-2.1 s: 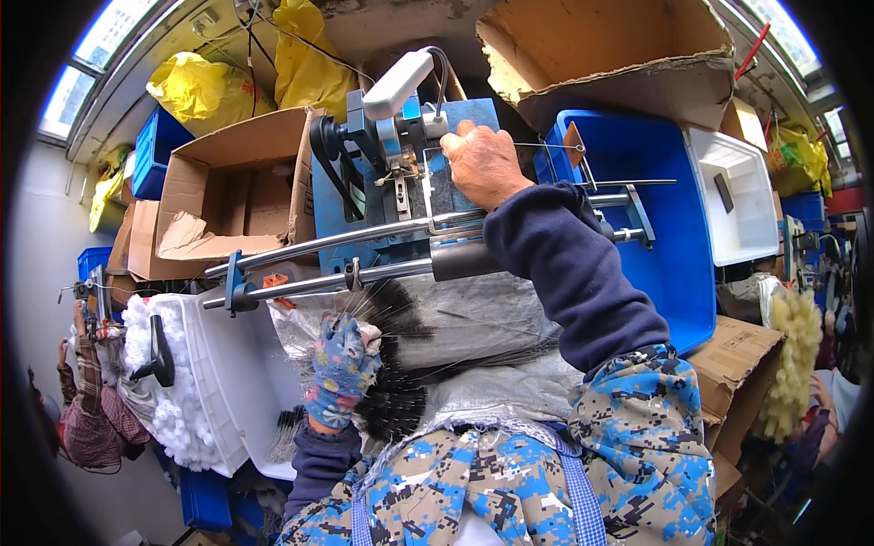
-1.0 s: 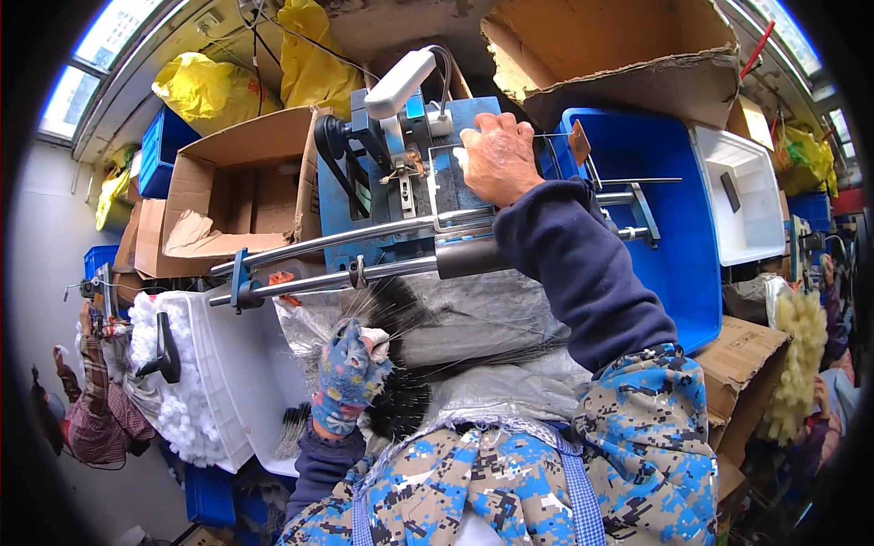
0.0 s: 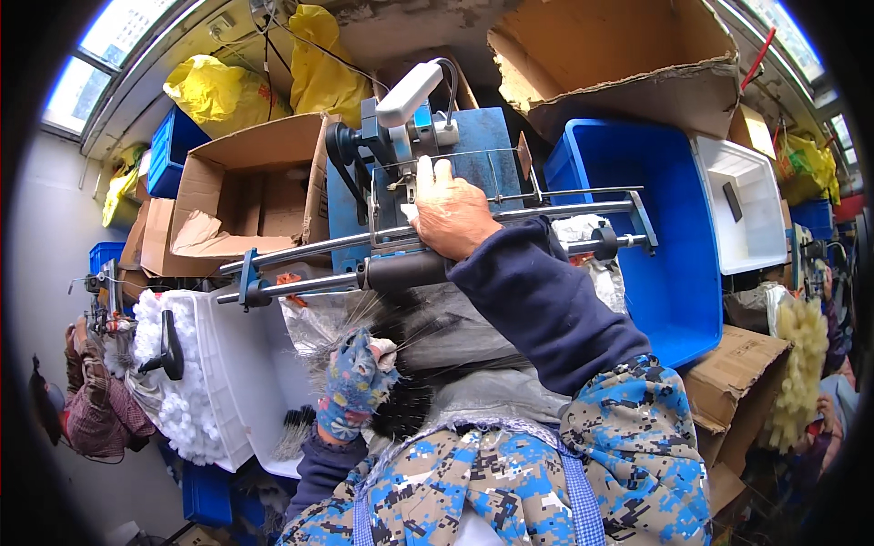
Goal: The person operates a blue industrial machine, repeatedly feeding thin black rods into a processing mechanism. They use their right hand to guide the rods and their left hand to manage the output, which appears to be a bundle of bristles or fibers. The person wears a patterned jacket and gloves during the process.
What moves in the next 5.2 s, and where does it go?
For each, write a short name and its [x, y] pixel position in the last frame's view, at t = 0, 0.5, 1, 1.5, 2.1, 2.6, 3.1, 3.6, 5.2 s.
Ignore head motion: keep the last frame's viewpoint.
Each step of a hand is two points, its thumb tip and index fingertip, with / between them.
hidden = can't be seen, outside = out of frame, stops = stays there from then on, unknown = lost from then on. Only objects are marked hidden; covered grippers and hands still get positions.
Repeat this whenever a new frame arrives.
sliding carriage with dark cylindrical grip: [414, 270] [490, 258] stops
thin wire brush rod: [457, 154] [500, 151] [509, 179] hidden hidden hidden hidden hidden hidden
thin wire brush rod: [407, 341] [396, 341] [381, 349] [393, 310] [531, 147] [525, 150] [507, 150] [501, 150] hidden
left hand: [388, 355]/[393, 347] [385, 350]/[383, 338] [370, 351]/[365, 340] [379, 336]/[375, 323] [379, 338]/[373, 326] [388, 341]/[385, 330] [381, 345]/[379, 335] [398, 347]/[395, 336] [344, 339]/[338, 329]
right hand: [416, 211]/[433, 162] [497, 182]/[506, 157] [535, 194]/[530, 197] [400, 312]/[387, 309] [468, 159]/[464, 156] [462, 165]/[455, 161] [483, 186]/[492, 154] [473, 203]/[486, 161] [488, 317]/[473, 296]

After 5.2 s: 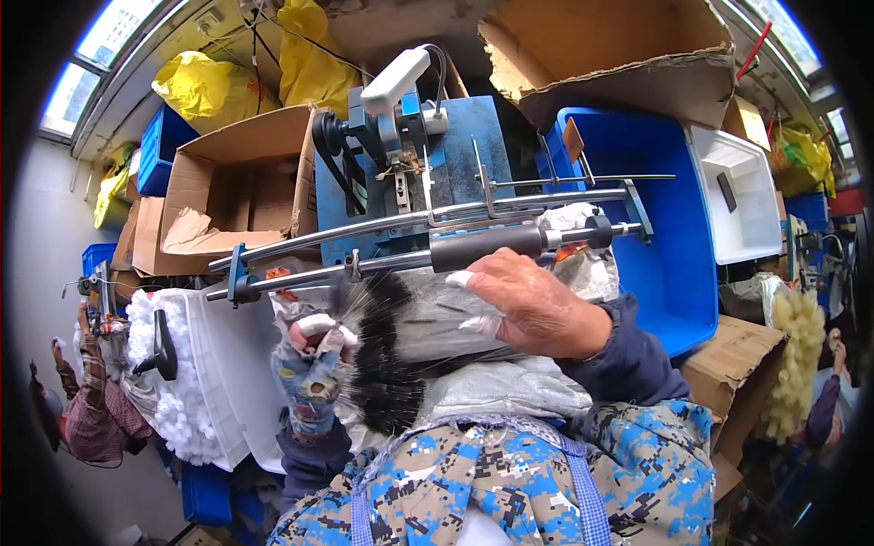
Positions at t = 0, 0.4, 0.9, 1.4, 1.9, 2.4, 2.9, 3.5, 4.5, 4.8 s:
sliding carriage with dark cylindrical grip: [486, 247] [486, 247] [486, 247] [486, 247] [483, 246] [407, 257] [482, 247] stops
thin wire brush rod: [352, 317] [495, 169] [523, 139] [519, 138] [499, 134] [453, 139] [497, 136] hidden hidden hidden
thin wire brush rod: hidden hidden hidden hidden [387, 322] [396, 326] [381, 326] [419, 301] [527, 141] [523, 137]
left hand: [334, 330]/[328, 319] [354, 320]/[346, 309] [352, 335]/[347, 316] [363, 334]/[366, 316] [375, 340]/[378, 324] [375, 338]/[381, 329] [366, 339]/[369, 326] [423, 347]/[425, 321] [357, 334]/[352, 316] [358, 336]/[356, 318]
right hand: [482, 306]/[467, 284] [494, 199]/[474, 180] [461, 149]/[458, 147] [451, 148]/[449, 146] [471, 188]/[485, 150] [401, 196]/[422, 154] [502, 144]/[508, 131] [437, 316]/[415, 300] [460, 150]/[455, 149] [451, 146]/[447, 146]

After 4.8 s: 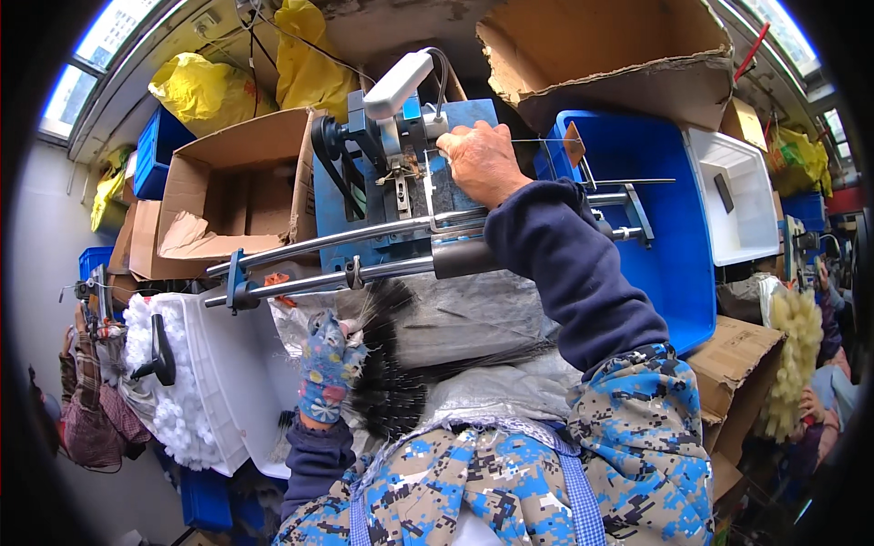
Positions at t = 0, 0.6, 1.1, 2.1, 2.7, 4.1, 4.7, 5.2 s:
sliding carriage with dark cylindrical grip: [478, 255] [478, 255] [478, 255] [445, 261] [480, 255] stops
thin wire brush rod: [519, 141] [519, 140] [517, 139] [474, 142] [493, 140] hidden hidden hidden
thin wire brush rod: hidden hidden hidden [390, 337] [369, 327] [522, 142] stops
left hand: [358, 344]/[355, 326] [370, 340]/[369, 329] [373, 339]/[375, 330] [376, 353]/[377, 341] [358, 342]/[353, 335] [349, 349]/[340, 326] [349, 351]/[351, 335] [367, 355]/[370, 341]
right hand: [447, 152]/[442, 152] [454, 153]/[449, 152] [450, 154]/[445, 152] [430, 195]/[450, 151] [493, 159]/[497, 134] [457, 155]/[453, 153] stops

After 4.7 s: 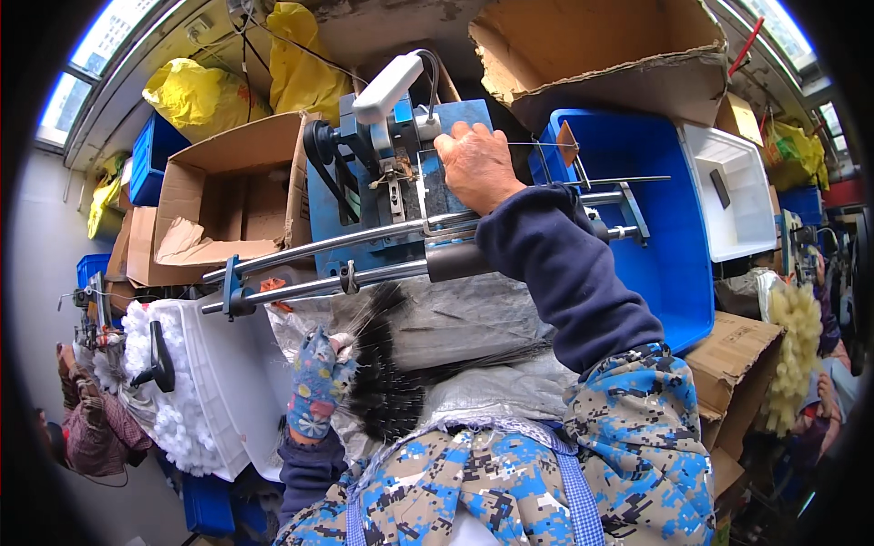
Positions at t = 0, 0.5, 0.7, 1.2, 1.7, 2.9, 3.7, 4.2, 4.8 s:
sliding carriage with dark cylindrical grip: [472, 259] [472, 259] [472, 259] [425, 265] [479, 257] [474, 257] [474, 257] [474, 257] [398, 270]
thin wire brush rod: [518, 143] [514, 137] [493, 141] [457, 145] [484, 144] hidden hidden hidden hidden
thin wire brush rod: hidden [385, 339] [378, 343] [387, 347] [377, 340] [515, 141] [513, 144] [493, 142] [441, 148]
thin wire brush rod: hidden hidden hidden hidden hidden hidden hidden [372, 341] [390, 347]
left hand: [346, 354]/[348, 339] [364, 359]/[366, 345] [360, 364]/[361, 350] [366, 365]/[370, 354] [358, 359]/[360, 348] [351, 333]/[348, 316] [360, 345]/[366, 336] [355, 348]/[357, 341] [373, 357]/[378, 349]
right hand: [449, 157]/[446, 154] [450, 159]/[443, 152] [464, 181]/[475, 149] [408, 202]/[429, 158] [479, 172]/[487, 145] [449, 154]/[446, 150] [448, 159]/[441, 154] [462, 182]/[471, 150] [389, 206]/[408, 164]

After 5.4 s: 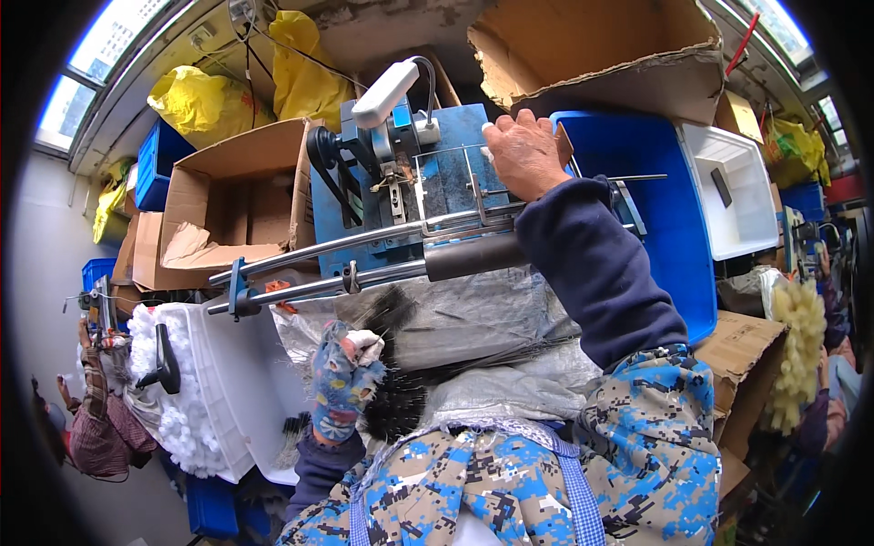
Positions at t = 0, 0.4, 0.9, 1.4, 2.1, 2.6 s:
thin wire brush rod: [386, 336] [362, 333] [468, 146] [514, 151] [514, 145] [511, 142]
left hand: [371, 348]/[371, 342] [352, 348]/[345, 339] [358, 340]/[345, 318] [351, 345]/[352, 327] [359, 335]/[358, 326] [366, 337]/[366, 324]
right hand: [497, 150]/[496, 139] [503, 302]/[486, 282] [481, 170]/[464, 153] [451, 162]/[450, 157] stops

